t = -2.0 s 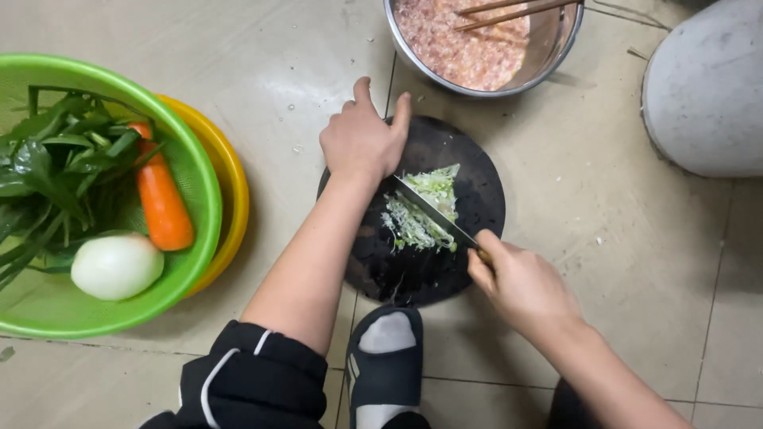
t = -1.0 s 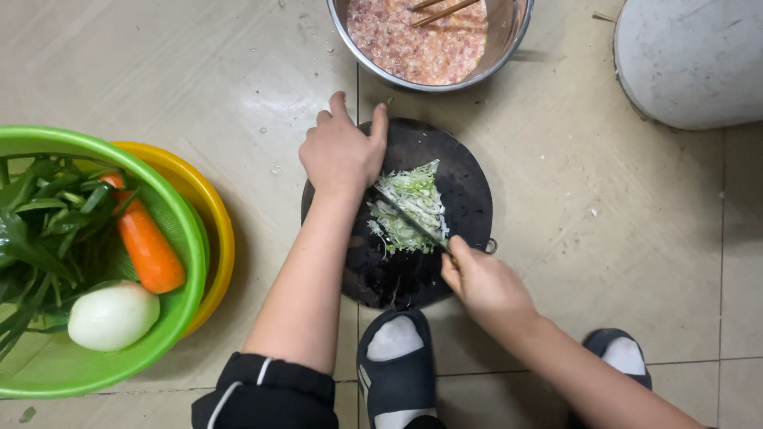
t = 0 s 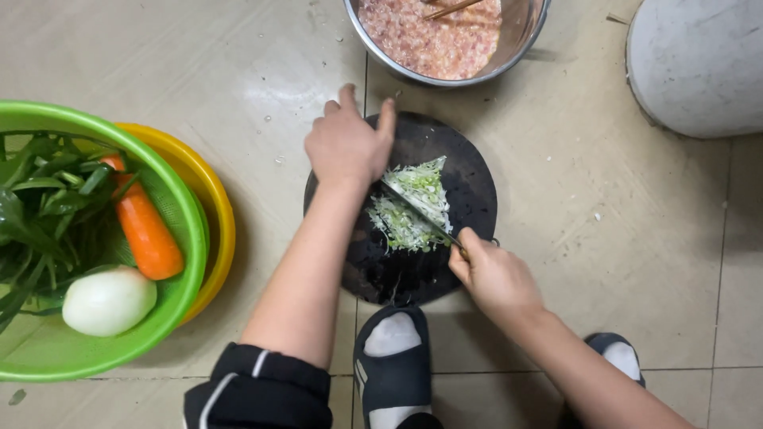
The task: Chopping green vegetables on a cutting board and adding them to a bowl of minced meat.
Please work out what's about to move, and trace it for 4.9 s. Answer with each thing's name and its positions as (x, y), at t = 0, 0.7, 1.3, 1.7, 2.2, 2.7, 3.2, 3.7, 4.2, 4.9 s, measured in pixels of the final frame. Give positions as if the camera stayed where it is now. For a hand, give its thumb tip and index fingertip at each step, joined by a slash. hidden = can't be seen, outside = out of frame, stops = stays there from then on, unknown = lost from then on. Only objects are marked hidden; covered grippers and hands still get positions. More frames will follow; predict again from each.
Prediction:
kitchen knife with wooden handle: (434, 226) (438, 213) (442, 207) (450, 173) (429, 223) (414, 244) (426, 224) (441, 212) (445, 205) (440, 220)
left hand: (392, 104)/(352, 93) (389, 102)/(352, 95) (378, 103)/(341, 100) (378, 89)/(351, 96) (369, 108)/(341, 107) (380, 122)/(347, 99) (380, 109)/(346, 98) (375, 104)/(343, 96) (384, 102)/(347, 95) (384, 113)/(348, 109)
right hand: (451, 252)/(467, 256) (462, 244)/(479, 244) (478, 240)/(495, 241) (486, 200)/(497, 193) (457, 256)/(467, 253) (435, 280)/(446, 282) (448, 258)/(463, 259) (469, 247)/(485, 247) (476, 230)/(490, 243) (476, 251)/(481, 257)

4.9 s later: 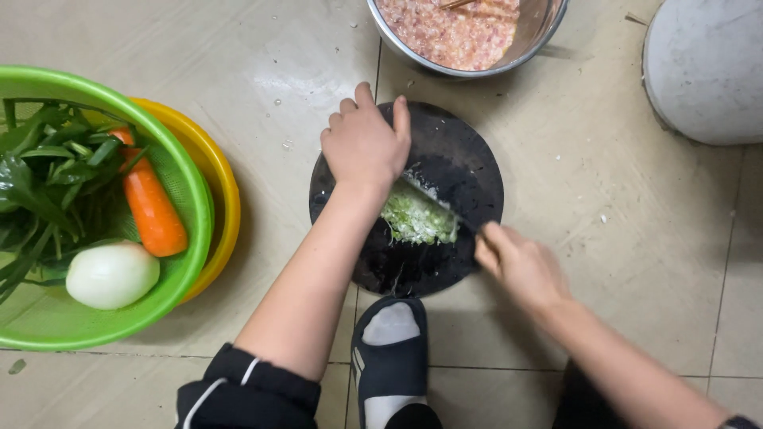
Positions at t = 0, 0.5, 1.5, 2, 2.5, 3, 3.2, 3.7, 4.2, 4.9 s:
kitchen knife with wooden handle: (448, 212) (441, 224) (413, 245) (425, 234) (435, 226) (437, 218) (437, 217) (446, 257) (443, 249) (441, 224)
left hand: (398, 101)/(361, 95) (387, 106)/(349, 96) (386, 112)/(348, 85) (385, 109)/(347, 86) (380, 104)/(337, 81) (383, 110)/(342, 87) (388, 112)/(349, 93) (379, 144)/(333, 115) (363, 182)/(315, 158) (359, 155)/(315, 139)
right hand: (483, 245)/(488, 251) (467, 258)/(482, 267) (434, 290)/(438, 293) (447, 277)/(458, 275) (461, 262)/(472, 261) (460, 245)/(477, 250) (462, 251)/(478, 253) (475, 283)/(493, 282) (487, 263)/(495, 252) (481, 236)/(488, 224)

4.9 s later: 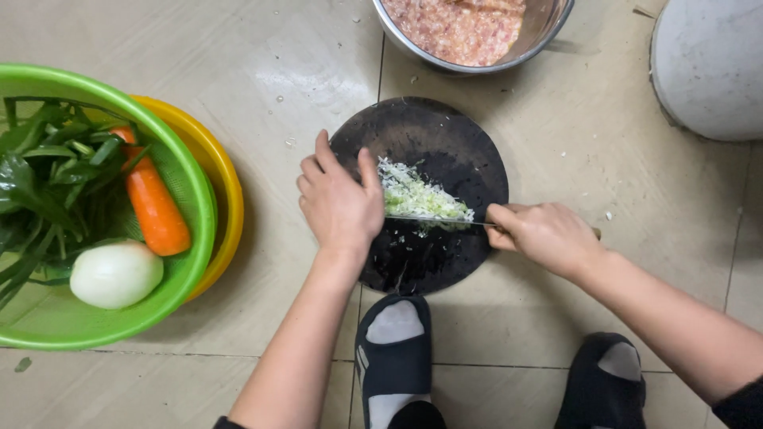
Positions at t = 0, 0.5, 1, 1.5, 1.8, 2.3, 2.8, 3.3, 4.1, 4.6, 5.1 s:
kitchen knife with wooden handle: (449, 222) (454, 212) (449, 199) (446, 191) (443, 191) (437, 192) (439, 195) (431, 208) (464, 248) (501, 260) (496, 248)
pile of chopped green onion: (421, 200) (421, 200) (421, 200) (421, 200) (421, 200) (421, 200) (421, 200) (421, 200) (444, 221) (421, 202) (421, 202)
left hand: (368, 152)/(325, 135) (362, 145)/(314, 128) (358, 142)/(316, 128) (350, 136)/(310, 122) (352, 137)/(311, 121) (345, 113)/(307, 106) (343, 117)/(321, 107) (358, 118)/(330, 101) (426, 216)/(427, 173) (459, 257)/(443, 197) (457, 276)/(432, 209)
right hand: (490, 235)/(497, 222) (497, 231)/(508, 220) (487, 213)/(499, 202) (485, 205)/(502, 196) (479, 206)/(496, 195) (477, 214)/(494, 203) (484, 215)/(493, 209) (462, 238)/(475, 230) (491, 284)/(511, 255) (538, 304)/(568, 284) (531, 312)/(514, 304)

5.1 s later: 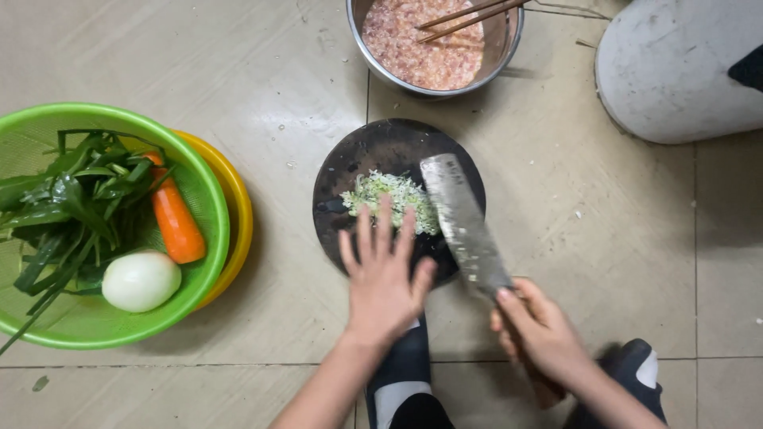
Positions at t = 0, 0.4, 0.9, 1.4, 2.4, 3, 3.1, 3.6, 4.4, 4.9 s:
kitchen knife with wooden handle: (470, 242) (446, 243) (483, 252) (425, 275) (484, 279) (455, 258) (436, 256) (445, 267) (483, 22) (464, 216)
left hand: (432, 260)/(407, 207) (454, 288)/(437, 222) (401, 221)/(392, 194) (320, 213)/(397, 203) (372, 215)/(345, 180) (379, 241)/(331, 211) (379, 241)/(333, 211) (367, 233)/(323, 204) (363, 246)/(320, 215) (368, 239)/(323, 212)
right hand: (505, 295)/(491, 292) (482, 286)/(462, 289) (510, 321)/(501, 305) (465, 322)/(458, 299) (514, 335)/(508, 319) (469, 306)/(460, 298) (453, 303)/(442, 294) (473, 309)/(458, 305) (518, 96)/(515, 75) (496, 268)/(496, 232)

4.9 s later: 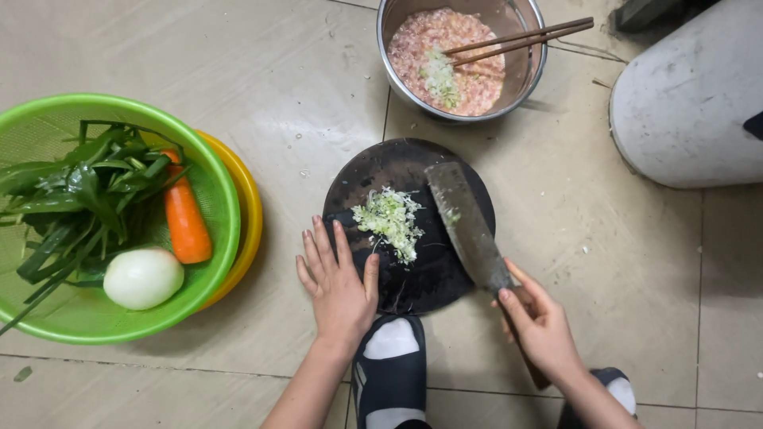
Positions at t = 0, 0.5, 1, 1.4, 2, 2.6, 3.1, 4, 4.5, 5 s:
kitchen knife with wooden handle: (473, 242) (455, 215) (447, 235) (452, 275) (414, 304) (495, 193) (520, 75) (552, 118) (483, 235) (431, 223)
pile of chopped green onion: (390, 220) (390, 220) (391, 226) (401, 236) (382, 238) (474, 116) (449, 71) stops
left hand: (375, 257)/(332, 226) (385, 245)/(339, 213) (398, 245)/(354, 207) (406, 259)/(353, 225) (418, 261)/(369, 247) (514, 148)/(444, 88) (411, 84)/(431, 21) (409, 76)/(438, 24) (377, 242)/(365, 200) (364, 243)/(335, 209)
right hand: (503, 298)/(505, 261) (495, 250)/(489, 219) (494, 254)/(475, 231) (484, 326)/(483, 287) (431, 342)/(430, 309) (514, 252)/(518, 209) (544, 135)/(545, 86) (572, 197)/(583, 145) (511, 296)/(512, 256) (469, 267)/(461, 231)

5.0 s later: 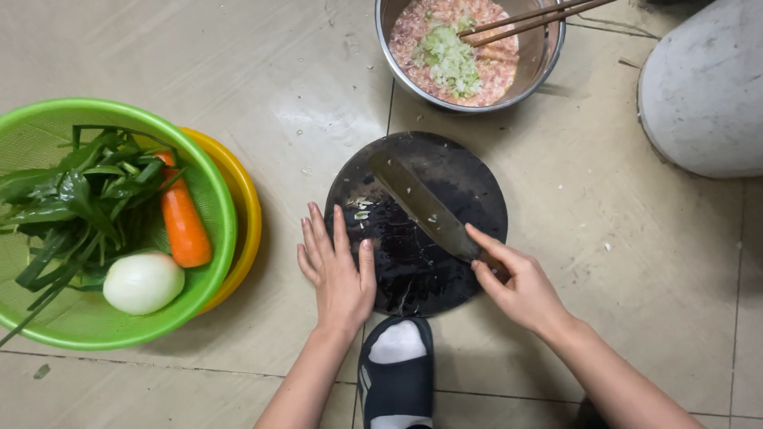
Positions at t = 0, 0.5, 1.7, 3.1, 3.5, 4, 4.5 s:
kitchen knife with wooden handle: (439, 222) (425, 256) (504, 130) (545, 95) (493, 113) (530, 64) (522, 82)
left hand: (368, 244)/(338, 208) (360, 246)/(333, 211) (457, 97)/(450, 4) (439, 56)/outside (421, 90)/(448, 60) (417, 92)/(436, 20) (423, 96)/(434, 15)
right hand: (479, 268)/(470, 230) (472, 299)/(454, 260) (531, 204)/(539, 154) (574, 194)/(586, 143) (544, 189)/(538, 150) (565, 152)/(569, 105) (558, 166)/(561, 120)

